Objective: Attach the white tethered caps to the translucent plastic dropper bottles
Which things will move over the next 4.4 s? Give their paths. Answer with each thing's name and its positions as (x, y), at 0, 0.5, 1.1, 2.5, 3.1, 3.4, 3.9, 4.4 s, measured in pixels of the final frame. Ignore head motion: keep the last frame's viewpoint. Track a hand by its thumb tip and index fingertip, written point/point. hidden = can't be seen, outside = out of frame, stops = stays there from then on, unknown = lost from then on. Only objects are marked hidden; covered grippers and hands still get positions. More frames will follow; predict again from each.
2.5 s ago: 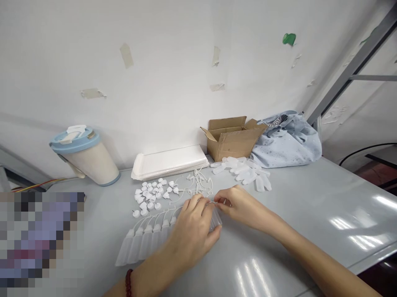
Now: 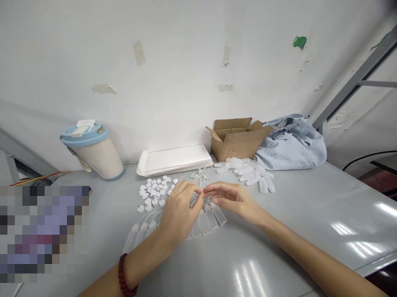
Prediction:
translucent dropper bottle: hidden hidden (229, 174) (204, 206) (205, 215) (208, 205) (214, 202) (230, 212)
white tethered cap: (203, 193) (203, 198) (195, 206) (195, 206) (198, 212) (202, 203) (208, 193) hidden
left hand: (197, 193)/(202, 197) (196, 198)/(203, 202) (191, 211)/(197, 217) (191, 208)/(196, 209) (199, 214)/(206, 211) (196, 215)/(194, 203) (217, 210)/(212, 193) (230, 214)/(227, 205)
right hand: (214, 198)/(205, 190) (227, 178)/(217, 171) (226, 179)/(226, 182) (209, 209)/(206, 203) (207, 222)/(198, 203) (208, 210)/(199, 199) (212, 199)/(206, 195) (228, 203)/(234, 212)

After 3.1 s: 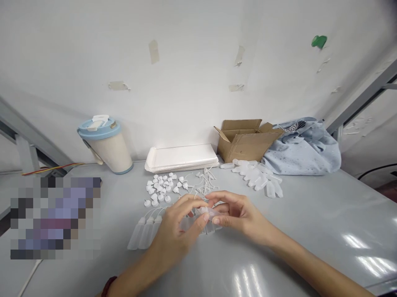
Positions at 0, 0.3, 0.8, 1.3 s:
translucent dropper bottle: (212, 214) (214, 204) (220, 201) (235, 213)
white tethered cap: (204, 210) (208, 202) (215, 192) hidden
left hand: (205, 212)/(212, 210) (201, 214)/(201, 201) (223, 211)/(219, 193) (235, 216)/(232, 206)
right hand: (213, 221)/(204, 201) (215, 209)/(205, 198) (219, 198)/(212, 194) (234, 204)/(239, 214)

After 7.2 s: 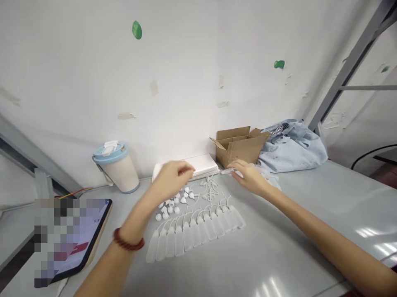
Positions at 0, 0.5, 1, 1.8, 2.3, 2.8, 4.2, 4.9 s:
translucent dropper bottle: (227, 172) (227, 172) (228, 174) (222, 194) (228, 193) (229, 193) (236, 194) (241, 200)
white tethered cap: hidden hidden (199, 183) (218, 189) (224, 187) (224, 184) (228, 181) (233, 186)
right hand: (233, 170)/(228, 168) (239, 176)/(224, 171) (232, 178)/(224, 176) (224, 200)/(218, 185) (227, 193)/(223, 186) (227, 189)/(223, 185) (232, 186)/(227, 184) (234, 185)/(231, 190)

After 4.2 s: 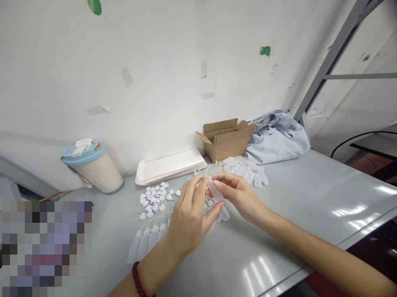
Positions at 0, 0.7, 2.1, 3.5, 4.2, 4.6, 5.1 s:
translucent dropper bottle: (215, 191) (220, 197) (230, 207) stops
white tethered cap: (210, 177) (214, 182) hidden (220, 196) stops
translucent dropper bottle: hidden hidden hidden (228, 172) (222, 173) (218, 180) (196, 202)
white tethered cap: hidden hidden hidden hidden (191, 175) (187, 193) (180, 196)
left hand: (216, 198)/(211, 179) (220, 201)/(223, 184) (229, 214)/(227, 204) (194, 192)/(195, 199) (189, 179)/(194, 184) (181, 194)/(186, 199) (174, 195)/(178, 200)
right hand: (213, 182)/(209, 181) (216, 182)/(214, 186) (234, 202)/(235, 208) (231, 171)/(226, 169) (227, 175)/(220, 174) (216, 180)/(213, 177) (197, 208)/(190, 199)

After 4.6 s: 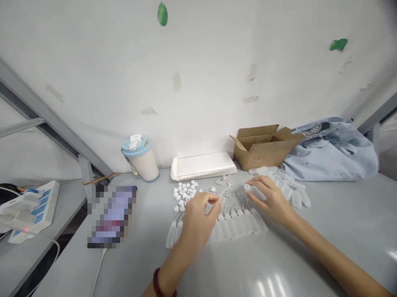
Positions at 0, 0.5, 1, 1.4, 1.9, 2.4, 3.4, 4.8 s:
translucent dropper bottle: (250, 190) (232, 211) (233, 220) (224, 252) (225, 272) (218, 289) outside (167, 288)
white tethered cap: (221, 199) (214, 200) (223, 216) (216, 259) (221, 284) (212, 296) (200, 296) (170, 279)
left hand: (216, 199)/(220, 205) (212, 200)/(216, 206) (222, 211)/(225, 216) (212, 249)/(214, 252) (218, 266)/(220, 264) (215, 283)/(221, 287) outside/(203, 282) (173, 283)/(172, 248)
right hand: (248, 190)/(245, 186) (232, 217)/(226, 207) (235, 228)/(229, 215) (230, 266)/(223, 248) (226, 279)/(219, 262) outside/(212, 274) outside/(198, 293) outside/(210, 295)

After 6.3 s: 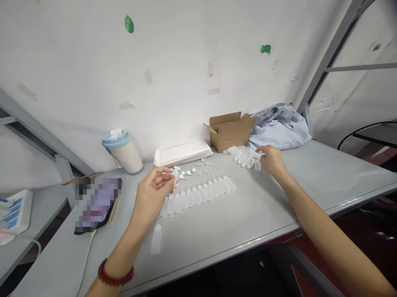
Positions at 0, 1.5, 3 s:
translucent dropper bottle: hidden (255, 165) (205, 211)
white tethered cap: (176, 179) (164, 213) (196, 217)
left hand: (177, 177)/(173, 174) (167, 208)/(166, 205) (198, 216)/(198, 209)
right hand: (265, 158)/(255, 152) (254, 168)/(251, 168) (205, 215)/(198, 208)

